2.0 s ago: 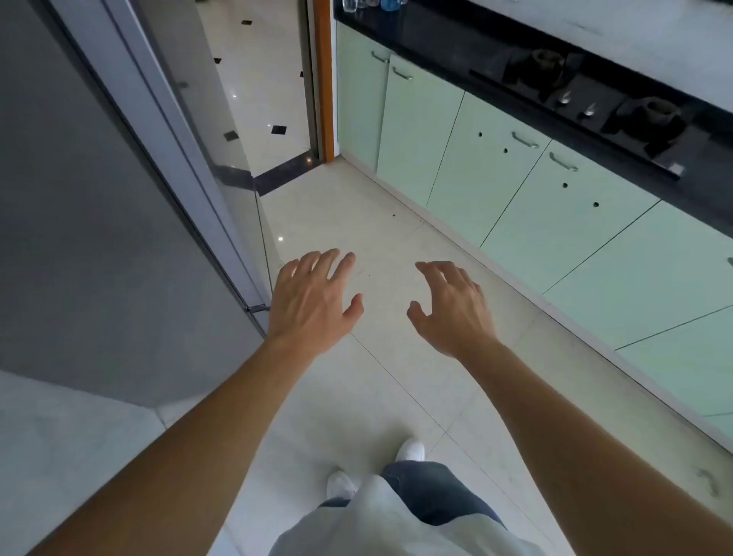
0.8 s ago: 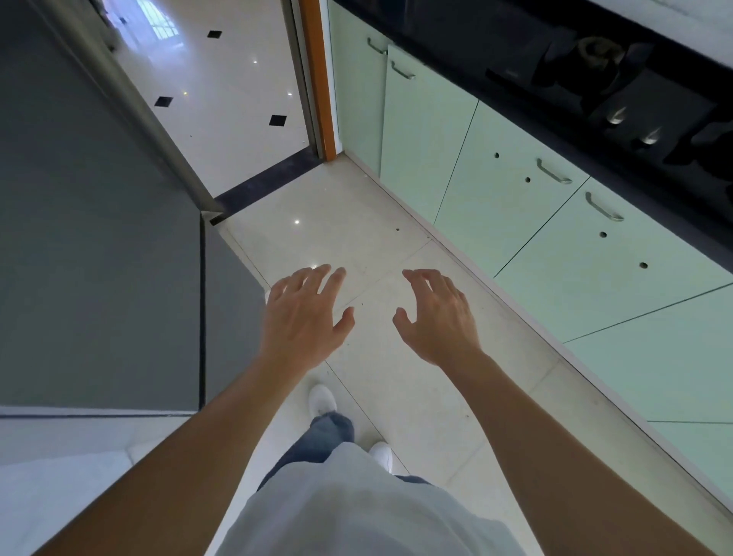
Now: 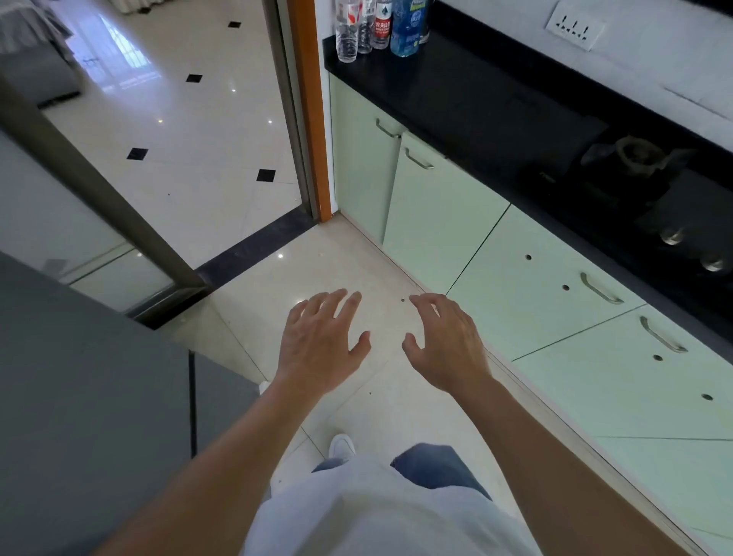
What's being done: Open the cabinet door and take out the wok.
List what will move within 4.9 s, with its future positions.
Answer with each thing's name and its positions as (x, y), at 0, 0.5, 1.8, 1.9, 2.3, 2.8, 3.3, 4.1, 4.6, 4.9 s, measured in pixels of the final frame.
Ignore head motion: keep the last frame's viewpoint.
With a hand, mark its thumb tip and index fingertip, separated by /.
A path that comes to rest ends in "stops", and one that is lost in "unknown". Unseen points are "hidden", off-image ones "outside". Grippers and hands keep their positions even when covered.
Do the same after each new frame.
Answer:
pale green cabinet door: (364, 163) (364, 163) (364, 163) (364, 163) (364, 163) (372, 172) (346, 159) (322, 155) (319, 156) (310, 160)
pale green cabinet door: (441, 214) (441, 214) (441, 214) (441, 214) (441, 214) (441, 225) (446, 238) (455, 286) (461, 298) (474, 315)
left hand: (367, 333)/(353, 295) (361, 226)/(350, 203) (378, 112)/(386, 108) (379, 112)/(387, 108) (386, 130)/(395, 124) (378, 142)/(387, 136) (338, 159)/(348, 147) (282, 143)/(299, 115) (295, 159)/(312, 143) (281, 155)/(293, 142)
right hand: (411, 339)/(416, 306) (394, 237)/(398, 219) (406, 145)/(418, 139) (401, 146)/(414, 139) (393, 158)/(409, 150) (390, 166)/(403, 161) (374, 179)/(392, 174) (375, 236)/(408, 221) (362, 226)/(391, 219) (374, 242)/(402, 243)

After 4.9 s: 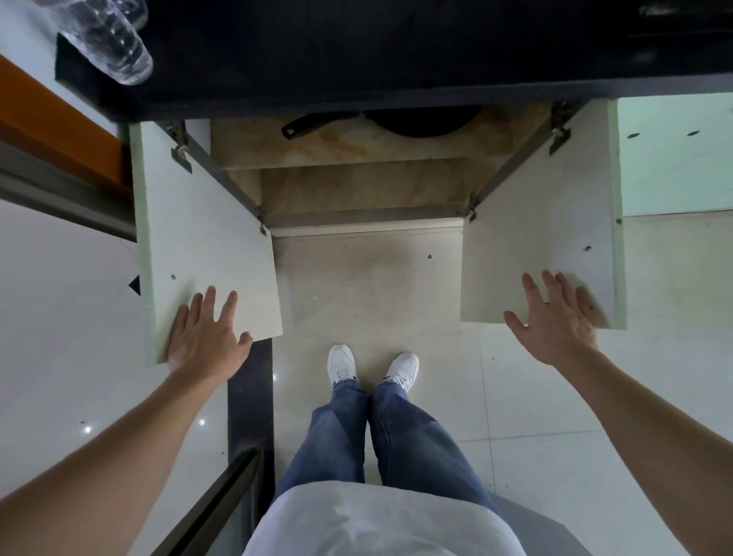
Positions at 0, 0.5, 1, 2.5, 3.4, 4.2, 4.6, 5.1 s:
pale green cabinet door: (546, 224) (533, 244) stops
black wok: (420, 122) (420, 122) (420, 122) (387, 125) (383, 128) (382, 135) (375, 160) (380, 223)
left hand: (247, 330)/(228, 289) (282, 296)/(264, 258) (309, 213)/(298, 185) (362, 193)/(364, 196) (364, 195)/(365, 211) (365, 207)/(362, 225) (356, 264)/(353, 283) (340, 343)/(335, 363)
right hand: (507, 312)/(530, 275) (493, 300)/(514, 267) (401, 245)/(418, 216) (365, 169)/(367, 171) (347, 177)/(349, 184) (345, 188)/(352, 197) (336, 242)/(343, 249) (319, 311)/(329, 322)

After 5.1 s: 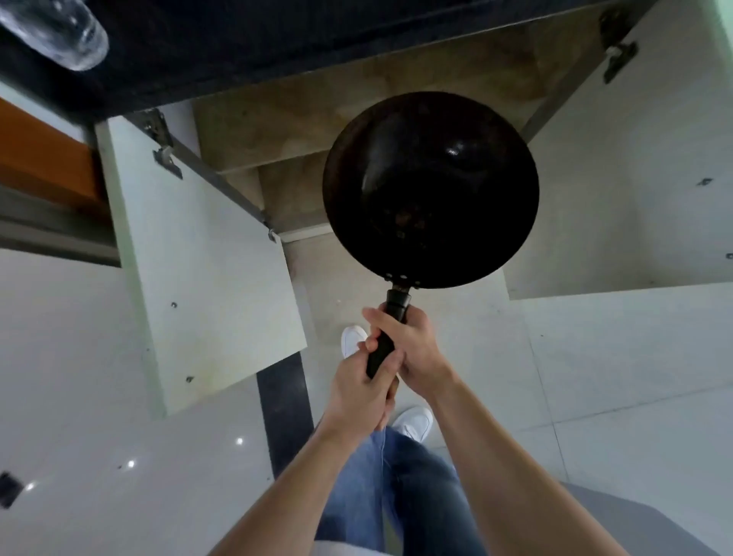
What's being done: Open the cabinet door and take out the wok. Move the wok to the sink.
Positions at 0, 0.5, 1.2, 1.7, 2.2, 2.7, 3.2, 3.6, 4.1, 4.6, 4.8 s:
black wok: (431, 190) (543, 269) hidden hidden hidden hidden hidden hidden hidden hidden hidden
left hand: (397, 352)/(395, 378) (445, 549)/outside unknown
right hand: (363, 315)/(378, 327) (396, 464)/(416, 488) unknown

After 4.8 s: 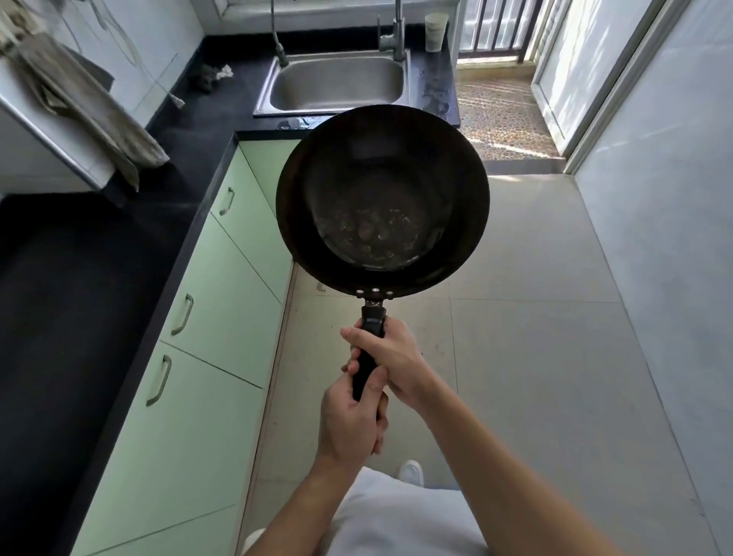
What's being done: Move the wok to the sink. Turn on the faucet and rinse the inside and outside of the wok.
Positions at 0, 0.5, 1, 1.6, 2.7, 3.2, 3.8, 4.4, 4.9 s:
black wok: (383, 202) (361, 123) (326, 59) (330, 31) (322, 49) (328, 60) stops
left hand: (378, 371)/(378, 398) (356, 240)/(357, 256) (321, 155)/(320, 167) (332, 101)/(334, 110) (318, 95)/(319, 103) (319, 105)/(319, 113) stops
right hand: (342, 334)/(351, 339) (330, 221)/(339, 225) (301, 140)/(310, 145) (313, 93)/(320, 94) (305, 93)/(308, 95) (308, 99)/(317, 112) (369, 38)/(381, 24) (370, 38)/(375, 22) (369, 36)/(374, 20)

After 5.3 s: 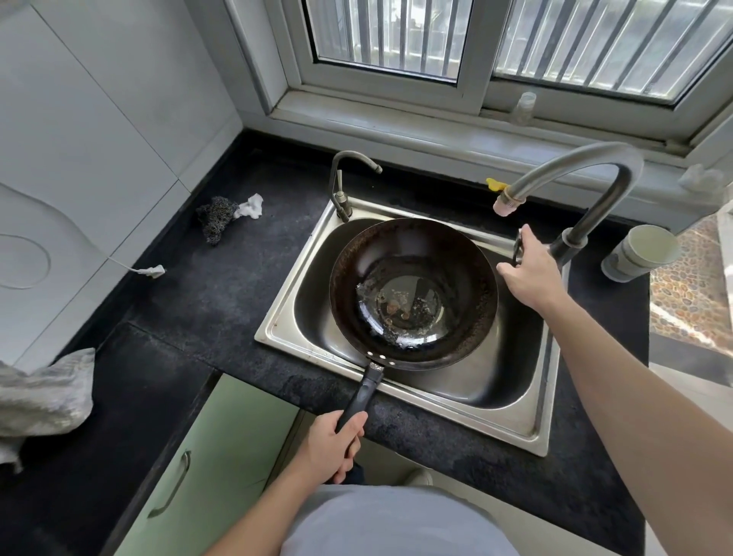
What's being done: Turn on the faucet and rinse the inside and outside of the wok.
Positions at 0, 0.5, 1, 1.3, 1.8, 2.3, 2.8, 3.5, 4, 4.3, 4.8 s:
black wok: (413, 293) (412, 294) (412, 294) (413, 295) (408, 296) (395, 296) (398, 303) (360, 293) (402, 272) (398, 254) (408, 259)
left hand: (365, 416)/(358, 440) (364, 416)/(358, 439) (366, 417)/(359, 439) (365, 418)/(359, 439) (368, 420)/(363, 436) (359, 418)/(360, 438) (356, 427)/(352, 456) (321, 434)/(315, 462) (351, 411)/(346, 443) (352, 397)/(345, 427) (355, 399)/(351, 427)
right hand: (501, 267)/(527, 228) (502, 268)/(526, 231) (502, 269)/(525, 230) (504, 274)/(524, 245) (413, 405)/(412, 397) (362, 388)/(360, 407) (339, 389)/(348, 394) (308, 387)/(316, 396) (338, 367)/(350, 372) (339, 356)/(348, 358) (345, 360)/(354, 364)

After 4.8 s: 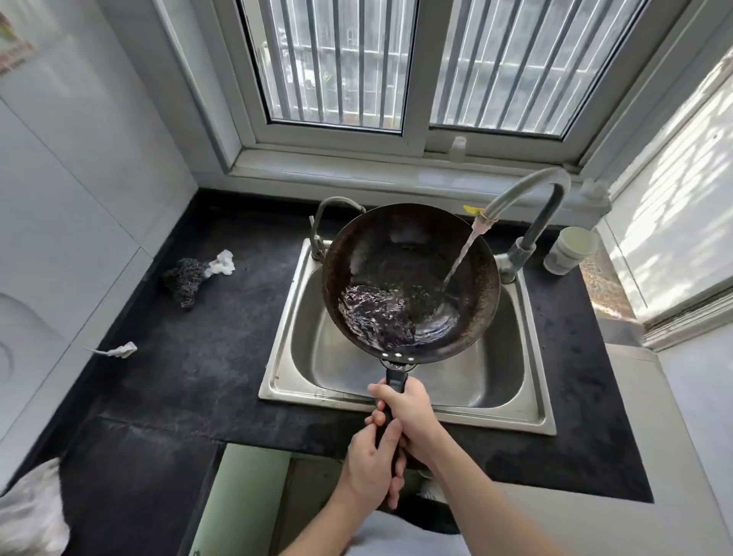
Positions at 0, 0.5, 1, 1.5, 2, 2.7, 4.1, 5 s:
black wok: (410, 283) (386, 292) (413, 307) (393, 303) (401, 294) (411, 304) (411, 319) (395, 305)
left hand: (394, 425)/(395, 455) (380, 431)/(384, 462) (402, 437)/(404, 470) (389, 429)/(395, 464) (393, 419)/(397, 445) (399, 430)/(400, 459) (390, 442)/(391, 471) (373, 435)/(387, 467)
right hand: (370, 391)/(381, 392) (353, 401)/(363, 402) (376, 409)/(386, 414) (363, 403)/(374, 408) (366, 394)/(377, 397) (373, 402)/(383, 404) (362, 414)/(375, 426) (352, 409)/(362, 417)

